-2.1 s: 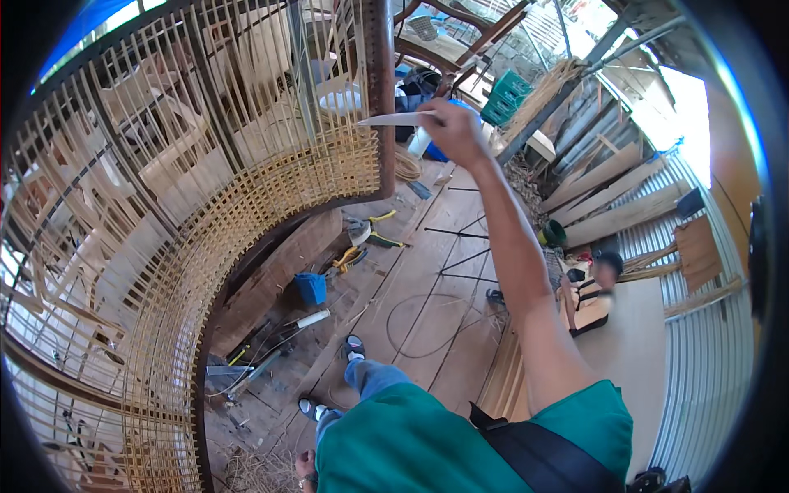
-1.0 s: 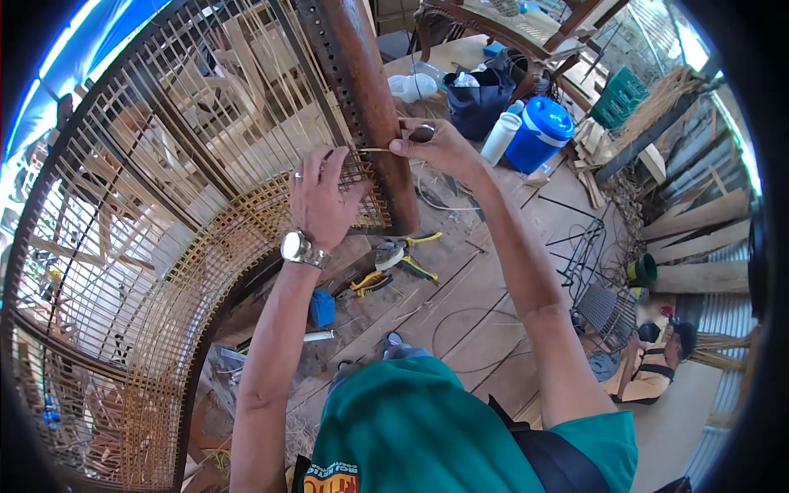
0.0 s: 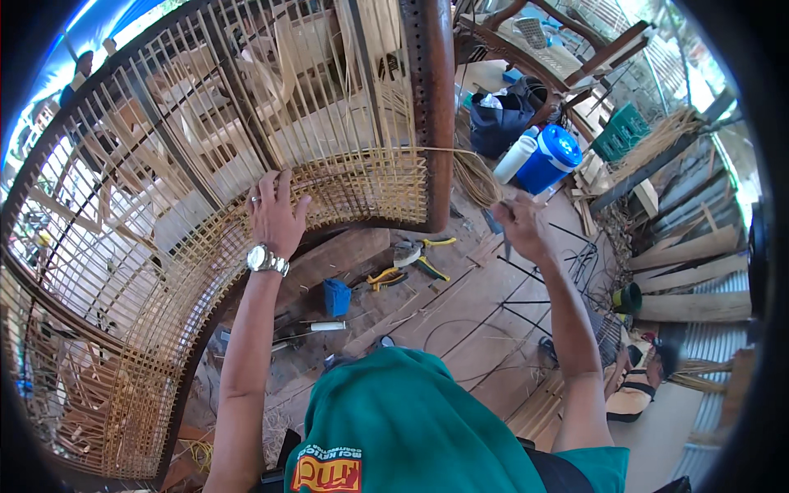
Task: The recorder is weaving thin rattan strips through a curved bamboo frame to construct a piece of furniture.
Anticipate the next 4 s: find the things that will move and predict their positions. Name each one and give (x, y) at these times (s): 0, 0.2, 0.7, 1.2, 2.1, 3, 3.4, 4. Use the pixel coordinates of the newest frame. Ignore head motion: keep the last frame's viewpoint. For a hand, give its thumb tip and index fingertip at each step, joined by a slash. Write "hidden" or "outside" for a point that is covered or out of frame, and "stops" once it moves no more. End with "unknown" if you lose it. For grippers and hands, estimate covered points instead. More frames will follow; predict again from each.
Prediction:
knife with a silver blade and dark handle: (507, 237) (451, 238) (279, 162) (206, 163) (261, 172) (294, 120) (309, 182) (287, 149)
thin rattan strip: (370, 150) (343, 153) (277, 169) (236, 173) (238, 179) (251, 180) stops
left hand: (282, 201)/(265, 174) (260, 200)/(240, 175) (224, 207)/(215, 192) (199, 210)/(198, 197) (196, 215)/(193, 199) stops
right hand: (476, 198)/(482, 202) (428, 218)/(437, 219) (265, 167)/(275, 161) (203, 186)/(210, 177) (254, 179)/(264, 176) (284, 145)/(297, 137) (299, 185)/(310, 178) (288, 171)/(294, 162)

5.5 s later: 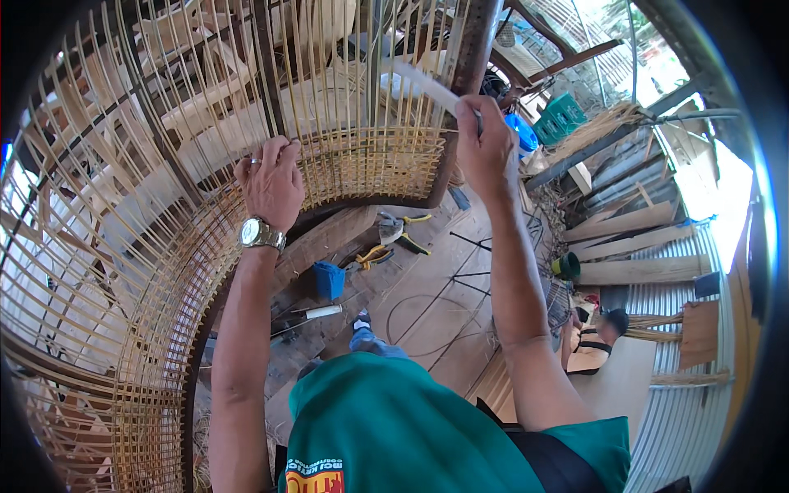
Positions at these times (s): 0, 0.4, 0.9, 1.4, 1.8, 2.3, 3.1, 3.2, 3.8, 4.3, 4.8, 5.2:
knife with a silver blade and dark handle: (435, 91) (385, 131) (400, 96) (363, 144) (348, 120) (305, 144) (250, 160) (260, 149) (223, 157) (184, 192) (150, 173) (156, 204)
thin rattan strip: (339, 131) (320, 135) (310, 136) hidden hidden hidden hidden hidden hidden hidden hidden hidden
left hand: (267, 171)/(272, 148) (264, 174)/(267, 153) (258, 174)/(263, 155) (274, 241)/(272, 213) (265, 262)/(256, 245) (269, 263)/(254, 250) (260, 262)/(246, 251) (258, 264)/(244, 252) (251, 266)/(238, 256) stops
right hand: (440, 108)/(439, 109) (394, 121)/(389, 123) (395, 120)/(390, 111) (374, 140)/(369, 129) (348, 137)/(343, 128) (313, 152)/(309, 142) (262, 153)/(257, 144) (260, 153)/(258, 143) (224, 174)/(221, 164) (190, 190)/(189, 183) (163, 205)/(161, 189) (166, 198)/(163, 190)

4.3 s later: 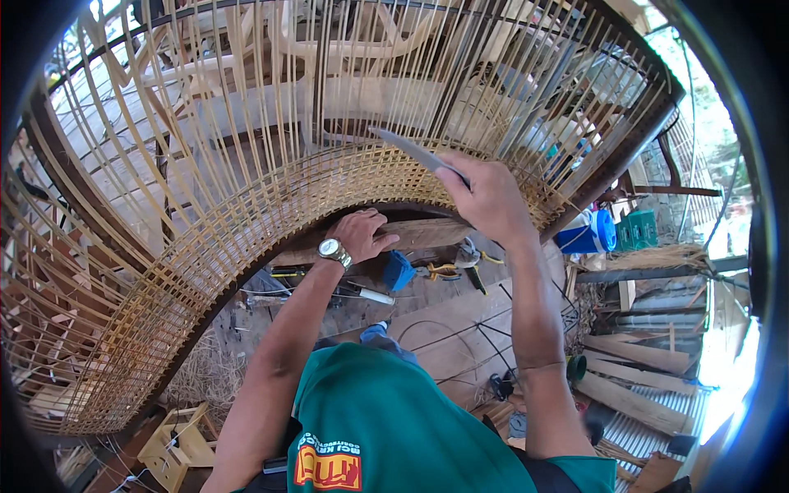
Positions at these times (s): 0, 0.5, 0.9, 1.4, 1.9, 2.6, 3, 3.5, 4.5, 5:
knife with a silver blade and dark handle: (417, 154) (413, 114) (381, 142) (431, 96) (340, 157) (306, 146) (308, 100) (279, 153) (255, 157) (252, 238)
left hand: (373, 242)/(360, 225) (371, 239)/(356, 225) (373, 239)/(357, 226) (371, 238)/(353, 226) (368, 239)/(352, 225) (359, 243)/(342, 231) (358, 241)/(341, 232) (359, 242)/(341, 232) (354, 247)/(336, 234) (321, 379)/(309, 358)
right hand: (429, 158)/(425, 149) (410, 155)/(411, 137) (402, 147)/(397, 135) (431, 130)/(423, 116) (363, 161)/(355, 142) (321, 165)/(312, 151) (316, 146)/(312, 129) (297, 164)/(289, 148) (273, 192)/(267, 172) (279, 245)/(259, 220)

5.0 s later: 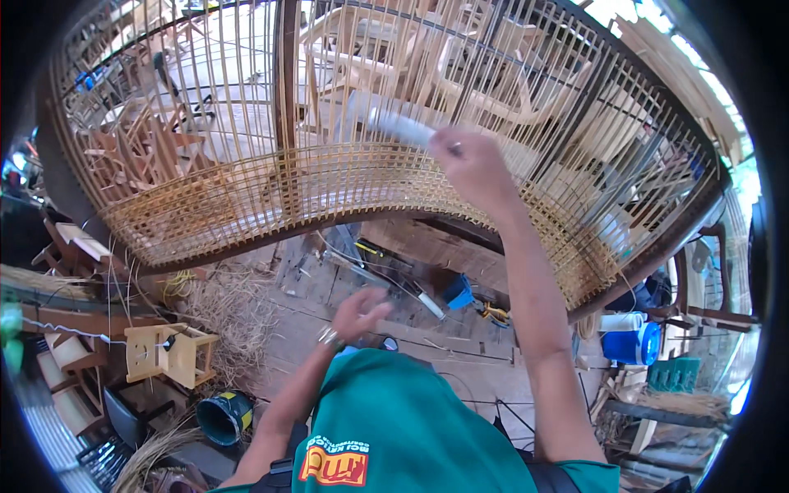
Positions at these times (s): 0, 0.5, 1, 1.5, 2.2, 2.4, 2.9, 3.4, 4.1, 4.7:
knife with a silver blade and dark handle: (409, 131) (421, 158) (273, 214) (221, 180) (244, 211) (290, 147) (374, 138) (319, 195) (383, 129) (381, 128)
left hand: (363, 315)/(360, 298) (273, 442)/(274, 451) (188, 428)/(193, 438) (186, 432)/(193, 441) (217, 392)/(216, 388) (223, 374)/(221, 367) (239, 406)/(236, 405) (236, 420)/(235, 419) (227, 419)/(228, 419) (226, 417)/(228, 418)
right hand: (423, 136)/(415, 128) (412, 175)/(405, 160) (269, 212)/(270, 201) (214, 209)/(221, 212) (256, 195)/(259, 182) (281, 184)/(282, 173) (366, 160)/(364, 154) (328, 171)/(327, 164) (371, 150)/(368, 143) (358, 157)/(360, 148)

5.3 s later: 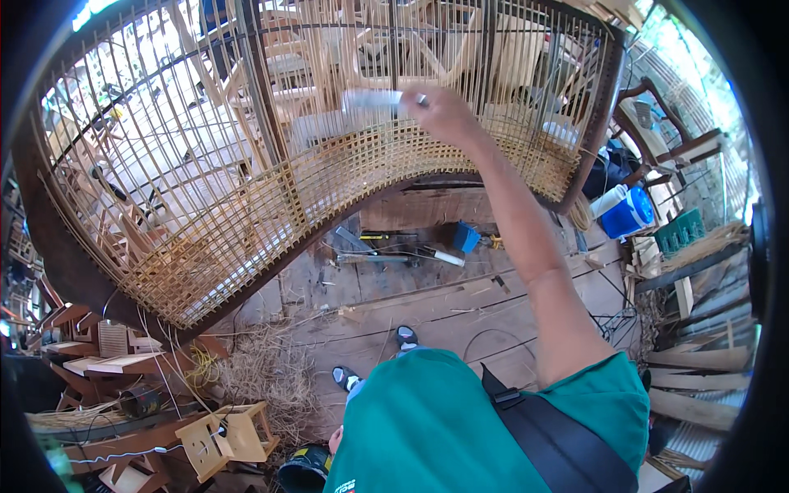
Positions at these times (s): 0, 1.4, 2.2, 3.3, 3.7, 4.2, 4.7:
knife with a silver blade and dark handle: (380, 100) (399, 97) (438, 100) (421, 137) (426, 119) (307, 97) (266, 139)
left hand: (317, 420)/(322, 424) (309, 419)/(313, 422) (308, 413)/(311, 416) (342, 388)/(341, 394) (341, 386)/(340, 391) (327, 403)/(326, 406) (309, 418)/(313, 420)
right hand: (384, 99)/(379, 96) (399, 106)/(396, 106) (442, 113)/(444, 123) (416, 148)/(420, 152) (428, 137)/(430, 136) (314, 125)/(308, 122) (271, 145)/(265, 149)

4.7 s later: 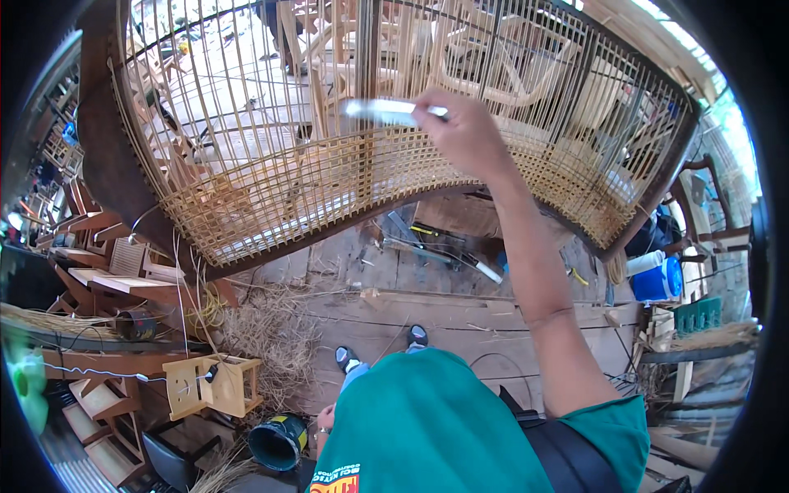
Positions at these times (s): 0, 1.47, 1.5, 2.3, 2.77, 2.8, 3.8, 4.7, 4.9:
knife with a silver blade and dark handle: (390, 112) (249, 154) (248, 173) (209, 111) (198, 186) (193, 186) (141, 223) (309, 138) (445, 285)
left hand: (317, 395)/(319, 398) (272, 403)/(271, 403) (269, 401)/(268, 401) (249, 392)/(250, 395) (248, 395)/(248, 397) (247, 395)/(247, 397) (245, 402)/(247, 404) (247, 390)/(252, 392) (260, 405)/(262, 412)
right hand: (394, 120)/(384, 122) (246, 161)/(244, 166) (245, 161)/(243, 166) (208, 155)/(210, 142) (199, 199)/(196, 189) (197, 190)/(193, 181) (142, 232)/(144, 223) (311, 182)/(314, 178) (425, 286)/(424, 289)

